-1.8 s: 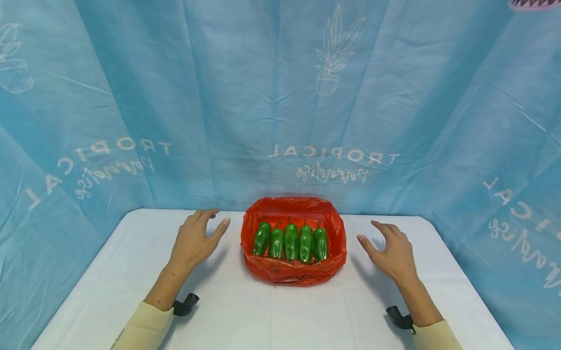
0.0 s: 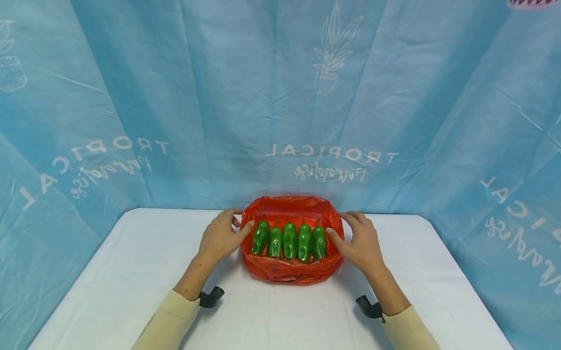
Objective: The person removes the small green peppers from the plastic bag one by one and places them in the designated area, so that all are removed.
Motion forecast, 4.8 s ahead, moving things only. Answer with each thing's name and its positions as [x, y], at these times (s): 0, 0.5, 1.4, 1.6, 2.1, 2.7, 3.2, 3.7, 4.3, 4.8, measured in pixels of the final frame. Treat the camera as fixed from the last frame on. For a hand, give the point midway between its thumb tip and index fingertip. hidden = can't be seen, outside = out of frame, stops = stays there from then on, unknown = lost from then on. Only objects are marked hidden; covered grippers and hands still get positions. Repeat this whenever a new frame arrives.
right hand: [326, 221] [317, 223] [307, 225] [304, 228] [303, 231] [309, 235] [309, 242] stops

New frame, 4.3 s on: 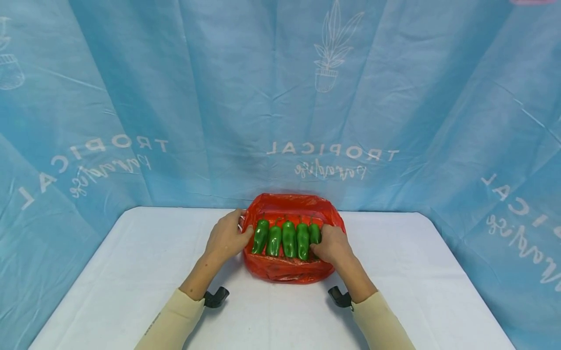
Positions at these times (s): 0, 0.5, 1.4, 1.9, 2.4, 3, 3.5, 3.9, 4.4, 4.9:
small green pepper: [315, 237] [316, 235] [316, 224] [323, 219] [336, 220] [350, 222] [353, 230] [351, 236] stops
right hand: [308, 244] [310, 242] [309, 225] [315, 220] [329, 217] [343, 217] [348, 227] [345, 233] stops

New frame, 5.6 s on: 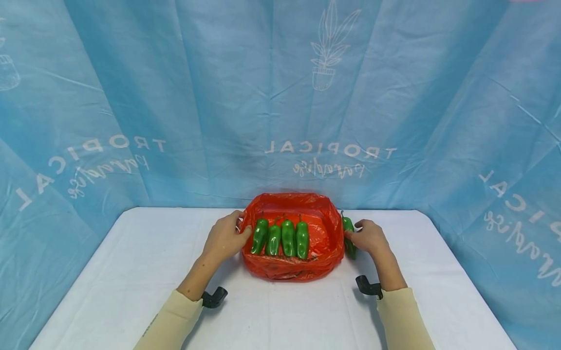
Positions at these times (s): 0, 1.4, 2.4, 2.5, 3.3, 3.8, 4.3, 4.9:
small green pepper: [302, 240] [302, 240] [302, 240] [302, 240] [304, 237] [304, 237] [306, 234] [310, 230]
right hand: [345, 231] [322, 217] [299, 231] [299, 232] [298, 241] [300, 240] [301, 236] [304, 228]

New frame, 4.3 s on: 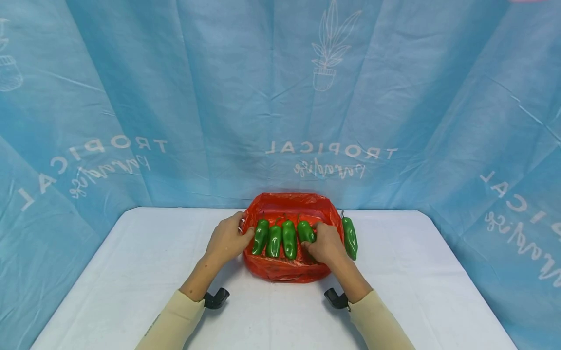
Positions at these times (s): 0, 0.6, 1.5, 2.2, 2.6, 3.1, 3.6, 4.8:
small green pepper: [307, 234] [311, 231] [331, 220] [348, 217] [354, 221] [361, 225] [365, 231] [362, 236]
right hand: [301, 236] [305, 228] [324, 218] [342, 216] [348, 219] [355, 223] [359, 229] [358, 231]

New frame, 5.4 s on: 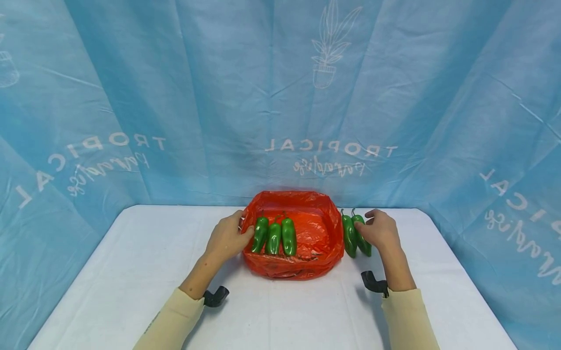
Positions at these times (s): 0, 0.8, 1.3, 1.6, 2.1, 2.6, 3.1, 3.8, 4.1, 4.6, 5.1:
right hand: [355, 221] [338, 214] [321, 216] [309, 218] [293, 226] [287, 231] [286, 231] [285, 235] [287, 237] stops

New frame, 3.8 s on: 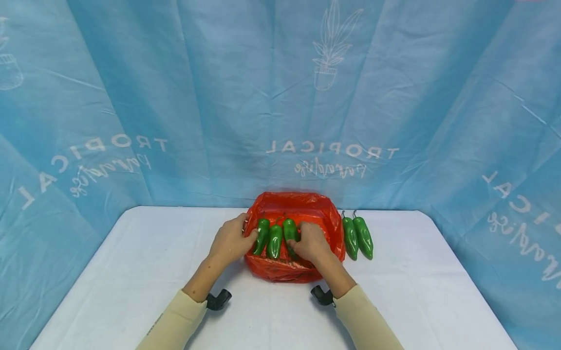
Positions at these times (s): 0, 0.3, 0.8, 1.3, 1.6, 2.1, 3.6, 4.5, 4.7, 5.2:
small green pepper: [291, 236] [293, 234] [293, 233] [294, 232] [295, 230] [301, 226] [318, 217] [332, 212] [334, 212] [347, 216]
right hand: [286, 237] [288, 239] [290, 240] [291, 240] [293, 239] [298, 231] [316, 220] [329, 214] [332, 214] [344, 217]

